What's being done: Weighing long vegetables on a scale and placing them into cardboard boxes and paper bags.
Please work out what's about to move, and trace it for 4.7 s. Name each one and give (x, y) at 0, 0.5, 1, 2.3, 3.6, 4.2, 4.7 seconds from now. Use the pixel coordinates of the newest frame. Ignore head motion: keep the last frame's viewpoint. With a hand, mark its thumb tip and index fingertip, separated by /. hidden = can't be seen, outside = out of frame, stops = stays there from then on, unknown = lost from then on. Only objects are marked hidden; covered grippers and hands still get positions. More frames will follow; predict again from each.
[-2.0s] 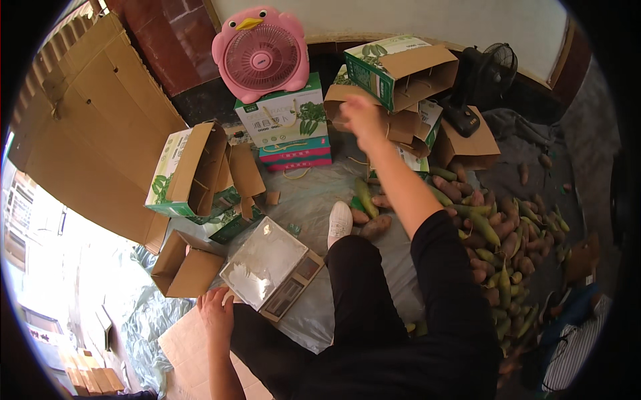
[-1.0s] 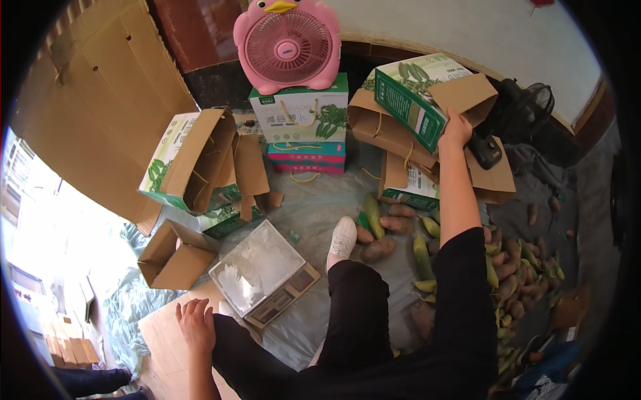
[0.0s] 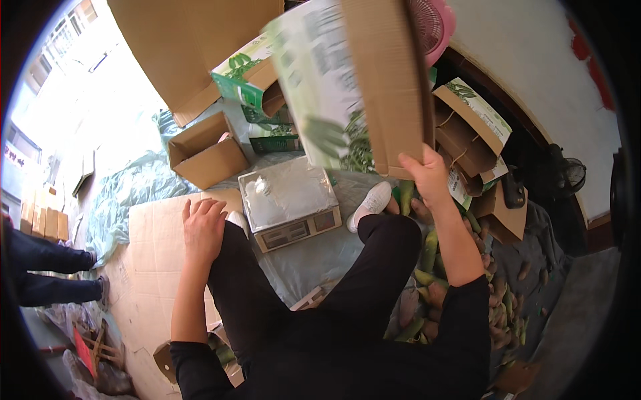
green and white carton with rope handles: (351, 85) (274, 171) (283, 179) (286, 181) (291, 182) (281, 188) (290, 180)
long green radish: hidden hidden hidden (411, 349) (423, 268) (311, 163) (302, 186)
left hand: (223, 214)/(222, 205) (219, 216)/(218, 207) (232, 217)/(232, 201) (242, 207)/(239, 197) (261, 215)/(258, 209) (260, 217)/(258, 208) (256, 213)/(254, 202)
right hand: (404, 154)/(401, 140) (329, 193)/(326, 185) (339, 193)/(335, 185) (413, 335)/(418, 332) (442, 269)/(441, 266) (327, 138)/(321, 136) (326, 163)/(326, 155)

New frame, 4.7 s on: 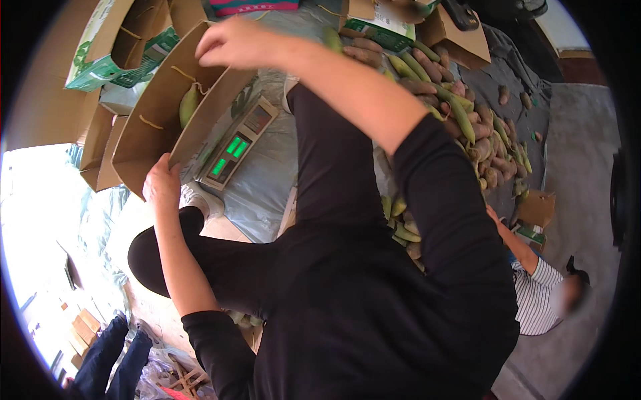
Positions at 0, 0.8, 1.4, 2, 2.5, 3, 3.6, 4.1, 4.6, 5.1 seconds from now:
long green radish: (385, 214) (385, 214) (385, 214) (396, 158) outside (179, 102) (230, 71) stops
long green radish: (377, 192) (377, 192) (377, 192) (377, 192) (377, 192) (377, 192) (377, 192) (377, 192) (369, 189) (373, 171)
left hand: (178, 165)/(170, 156) (176, 159)/(169, 151) (176, 166)/(168, 157) (182, 165)/(180, 158) (186, 163)/(182, 161) (185, 164)/(183, 161) (184, 162)/(179, 155) (177, 164)/(171, 156) (175, 163)/(170, 156) (177, 166)/(175, 161)
right hand: (202, 63)/(201, 56) (404, 197)/(403, 196) (378, 212)/(385, 198) (398, 172)/(401, 157) outside (182, 91)/(182, 65) (217, 60)/(218, 48) (362, 116)/(362, 109) (370, 190)/(379, 174) (367, 187)/(369, 181)

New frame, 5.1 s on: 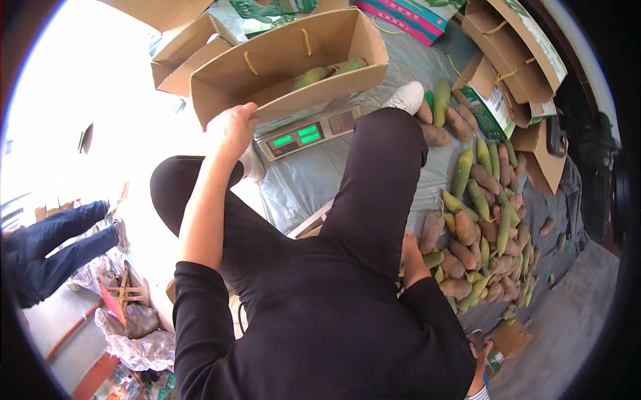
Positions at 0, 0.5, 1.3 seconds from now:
long green radish: (409, 228) (432, 210) (290, 60)
right hand: (392, 236)/(397, 231) (433, 212)/(443, 202) (325, 39)/(339, 28)

